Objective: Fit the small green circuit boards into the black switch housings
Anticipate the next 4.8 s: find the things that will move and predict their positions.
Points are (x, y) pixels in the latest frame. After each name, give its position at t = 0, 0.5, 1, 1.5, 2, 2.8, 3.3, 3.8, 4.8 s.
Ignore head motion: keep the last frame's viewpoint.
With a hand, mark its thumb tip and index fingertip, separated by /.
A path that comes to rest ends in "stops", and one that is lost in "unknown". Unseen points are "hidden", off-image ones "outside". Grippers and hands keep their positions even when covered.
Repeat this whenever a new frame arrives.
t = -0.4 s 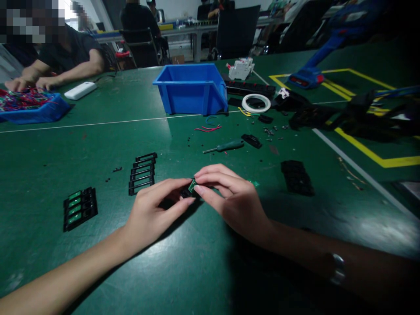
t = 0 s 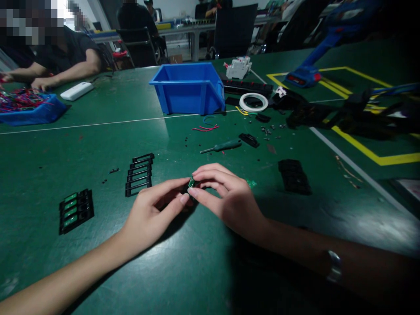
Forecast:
small green circuit board: (191, 183) (188, 200) (188, 208) (187, 207) (188, 202) stops
black switch housing: (187, 190) (185, 202) (185, 208) (185, 207) (183, 202) (183, 202) (184, 202) (184, 202) (186, 199)
left hand: (190, 198)/(192, 182) (188, 187)/(196, 187) (189, 194)/(197, 196) (189, 193)/(195, 192) (183, 191)/(189, 189) (185, 190)/(191, 191) (185, 191)/(191, 190) (187, 191)/(193, 188) (188, 197)/(195, 188)
right hand: (190, 190)/(193, 183) (189, 208)/(189, 199) (188, 218)/(188, 203) (188, 215)/(188, 203) (189, 209)/(189, 197) (187, 211)/(188, 199) (188, 210)/(187, 199) (189, 211)/(187, 200) (189, 212)/(190, 205)

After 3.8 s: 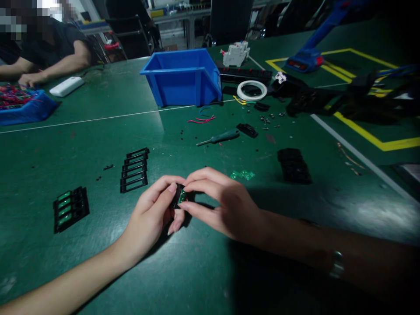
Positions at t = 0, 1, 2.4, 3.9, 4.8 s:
left hand: (181, 184)/(188, 182) (183, 191)/(190, 181) (186, 193)/(190, 182) (187, 196)/(192, 181) (188, 198)/(192, 188)

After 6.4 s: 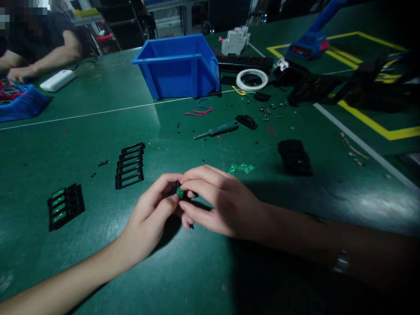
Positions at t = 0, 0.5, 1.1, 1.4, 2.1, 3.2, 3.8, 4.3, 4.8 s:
small green circuit board: (180, 192) (180, 192) (179, 191) (179, 191) (183, 198) (183, 207) (182, 189) (180, 189) (179, 192)
black switch housing: (178, 189) (178, 189) (177, 187) (179, 188) (184, 195) (185, 206) (183, 188) stops
left hand: (182, 194)/(190, 183) (182, 194)/(190, 183) (180, 192)/(189, 181) (180, 193)/(190, 177) (183, 200)/(192, 172) (180, 214)/(197, 179) (172, 186)/(185, 181) (173, 185)/(185, 184) (172, 188)/(184, 185)
right hand: (183, 204)/(181, 195) (183, 203)/(182, 196) (184, 202)/(183, 196) (189, 194)/(185, 193) (192, 189)/(187, 195) (188, 219)/(176, 206) (188, 199)/(181, 185) (187, 201)/(179, 186) (189, 193)/(175, 181)

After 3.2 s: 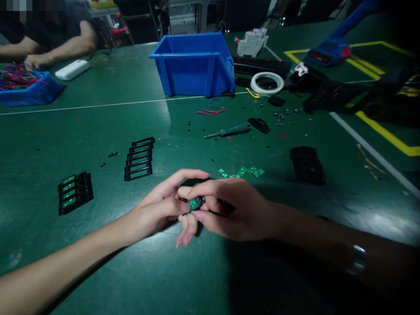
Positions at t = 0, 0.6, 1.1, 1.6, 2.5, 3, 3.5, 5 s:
small green circuit board: (194, 204) (195, 186) (192, 186) (192, 188) (198, 195) (198, 194) (199, 195) (195, 191)
black switch housing: (196, 203) (196, 185) (194, 185) (193, 186) (200, 191) (201, 192) (201, 192) (196, 190)
left hand: (191, 211)/(209, 177) (185, 182)/(198, 178) (186, 181)/(197, 181) (185, 184)/(196, 182) (192, 191)/(203, 186) (194, 192)/(203, 187) (194, 191)/(203, 187) (190, 188)/(201, 185)
right hand: (198, 216)/(187, 202) (200, 196)/(193, 182) (199, 198)/(191, 182) (202, 190)/(187, 178) (201, 207)/(178, 182) (201, 207)/(179, 183) (201, 207)/(179, 184) (204, 191)/(179, 182)

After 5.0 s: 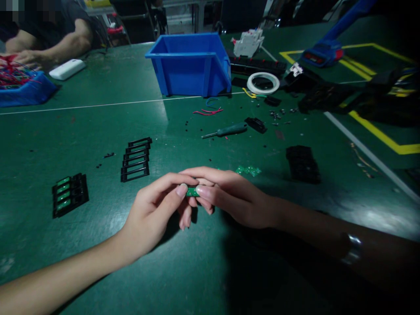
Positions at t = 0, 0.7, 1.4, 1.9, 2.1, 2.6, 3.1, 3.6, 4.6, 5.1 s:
right hand: (201, 192)/(176, 183) (200, 185)/(176, 178) (199, 187)/(180, 195) (199, 190)/(176, 187) (199, 190)/(176, 189) (200, 190)/(178, 191) (199, 189)/(182, 196) (197, 189)/(180, 192) (202, 187)/(183, 201) (203, 190)/(178, 184)

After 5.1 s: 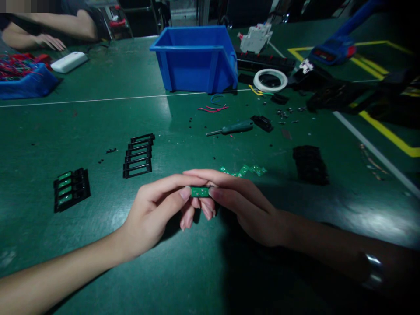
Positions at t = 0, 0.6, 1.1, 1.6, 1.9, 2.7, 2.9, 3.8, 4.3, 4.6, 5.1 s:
small green circuit board: (199, 192) (200, 189) (200, 188) (199, 188) (199, 189) (196, 193) (197, 193) (196, 187) (196, 179) (200, 197) (195, 198)
black switch housing: (199, 191) (200, 188) (200, 188) (199, 187) (199, 187) (198, 189) (198, 188) (196, 184) (196, 178) (202, 195) (195, 200)
left hand: (192, 191)/(211, 185) (192, 189)/(212, 183) (191, 188)/(209, 182) (189, 186)/(211, 182) (190, 190)/(208, 183) (195, 196)/(209, 183) (195, 197)/(208, 184) (198, 193)/(206, 182) (205, 195)/(207, 185) (213, 221)/(203, 198) (198, 213)/(197, 198)
right hand: (210, 189)/(183, 182) (210, 187)/(183, 178) (210, 187)/(183, 177) (209, 187)/(184, 185) (208, 188)/(182, 183) (201, 205)/(179, 177) (200, 203)/(179, 179) (199, 191)/(184, 177) (198, 178)/(185, 164) (204, 202)/(196, 178) (211, 206)/(205, 194)

